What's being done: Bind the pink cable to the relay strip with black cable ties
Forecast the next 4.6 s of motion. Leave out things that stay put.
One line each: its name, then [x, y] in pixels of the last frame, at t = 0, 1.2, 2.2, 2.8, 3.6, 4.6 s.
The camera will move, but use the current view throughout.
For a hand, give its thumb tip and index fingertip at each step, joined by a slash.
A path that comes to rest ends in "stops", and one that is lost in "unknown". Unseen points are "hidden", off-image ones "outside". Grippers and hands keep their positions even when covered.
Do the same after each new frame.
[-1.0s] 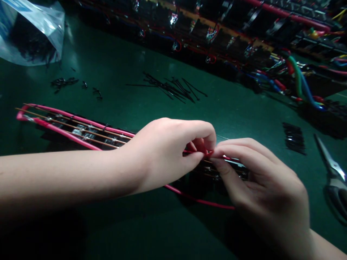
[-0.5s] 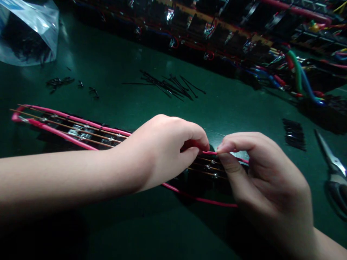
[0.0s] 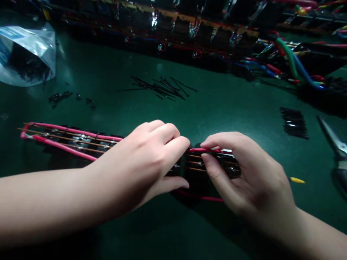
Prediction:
black relay strip with pink cable: [149, 158] [161, 160] [161, 164] stops
black cable tie: hidden hidden [185, 148] [183, 145] [188, 137] [187, 135]
left hand: [182, 170]/[183, 151] [186, 155]/[187, 153] [182, 142]/[182, 143] [179, 139]/[183, 141] [186, 142]/[189, 146] [187, 142]/[186, 142]
right hand: [206, 156]/[202, 148] [193, 171]/[202, 161] [190, 170]/[197, 154] [192, 168]/[185, 150] [193, 169]/[186, 156] [191, 168]/[192, 149]

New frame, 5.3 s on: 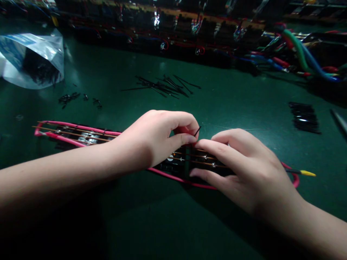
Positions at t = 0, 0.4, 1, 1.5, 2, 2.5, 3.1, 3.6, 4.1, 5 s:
black relay strip with pink cable: [165, 160] [164, 160] [164, 161] [159, 155] [159, 153] [145, 150] [126, 146] [128, 144] [129, 145] [133, 145]
black cable tie: [197, 132] [196, 129] [192, 128] [152, 121] stops
left hand: [187, 135]/[191, 141] [189, 134]/[191, 137] [185, 135]/[187, 127] [191, 150]/[189, 149] [187, 160]/[197, 146] [161, 164]/[179, 142] [134, 156]/[145, 156] [163, 152]/[169, 144] [168, 148]/[167, 144] [136, 90]/[136, 96]
right hand: [197, 163]/[196, 144] [196, 163]/[195, 145] [196, 163]/[194, 143] [198, 161]/[199, 145] [198, 161]/[199, 148] [200, 163]/[200, 141] [207, 160]/[209, 141] [210, 157]/[210, 138] [211, 157]/[213, 139] [213, 157]/[211, 141]

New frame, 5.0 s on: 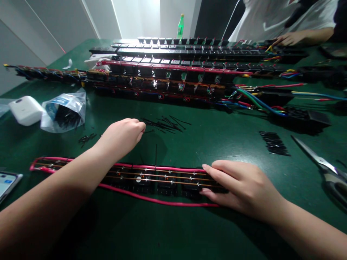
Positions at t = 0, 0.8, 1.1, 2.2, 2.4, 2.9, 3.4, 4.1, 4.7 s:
black cable tie: hidden hidden hidden [151, 140] [150, 134] [211, 209] [199, 202] [188, 191] [190, 189]
left hand: [141, 130]/[140, 133] [140, 135]/[141, 138] [147, 137]/[148, 136] [148, 139]/[147, 142] [149, 134]/[149, 135] [205, 216]/[209, 230] [196, 209]/[197, 191] [170, 183]/[171, 175] [178, 189]/[180, 183]
right hand: [207, 184]/[203, 170] [206, 189]/[205, 174] [206, 188]/[204, 173] [205, 188]/[204, 174] [203, 190]/[204, 173] [224, 226]/[208, 217] [214, 224]/[206, 223] [213, 216]/[197, 209] [203, 202]/[196, 199]

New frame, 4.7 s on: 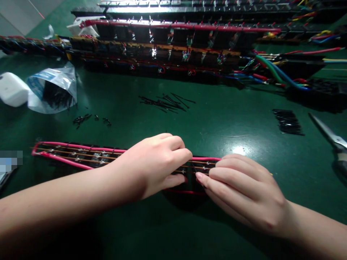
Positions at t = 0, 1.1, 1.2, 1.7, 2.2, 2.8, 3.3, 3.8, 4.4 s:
black cable tie: [194, 168] [192, 165] [192, 165] [195, 152] [196, 158] [196, 159] [196, 160] [199, 160] [203, 163]
left hand: [181, 169]/[183, 163] [183, 171]/[186, 162] [182, 170]/[186, 162] [189, 168]/[198, 142] [191, 155]/[197, 158] [188, 155]/[196, 159] [188, 156]/[196, 160] [189, 154]/[197, 160] [190, 153]/[200, 163]
right hand: [208, 181]/[201, 178] [203, 180]/[197, 175] [203, 180]/[197, 175] [204, 181]/[197, 177] [202, 168]/[196, 167] [201, 160]/[198, 161] [200, 159]/[199, 162] [201, 160]/[200, 163] [204, 161]/[203, 163]

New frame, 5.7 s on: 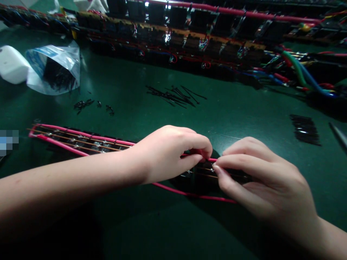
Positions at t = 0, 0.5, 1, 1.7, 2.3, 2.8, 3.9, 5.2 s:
black cable tie: [212, 164] [213, 164] [209, 151] [205, 152] [204, 151] [203, 148] [200, 149] [200, 143]
left hand: [198, 154]/[205, 159] [199, 157]/[208, 161] [197, 149]/[205, 154] [197, 144]/[201, 151] [199, 148]/[203, 151] [198, 150]/[201, 152] [197, 142]/[202, 147] [196, 145]/[200, 151]
right hand: [216, 165]/[215, 168] [220, 164]/[217, 171] [210, 165]/[209, 159] [215, 163]/[203, 160] [213, 164]/[202, 160] [214, 165]/[203, 160] [217, 165]/[203, 157] [207, 175]/[202, 161]

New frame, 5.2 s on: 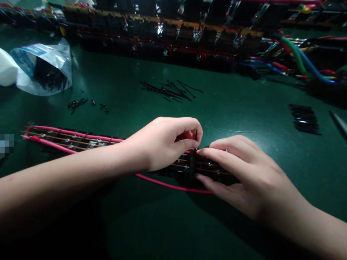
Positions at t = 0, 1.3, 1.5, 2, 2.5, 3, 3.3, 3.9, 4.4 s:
black cable tie: [196, 137] [204, 137] [204, 136] [201, 136] [196, 133] stops

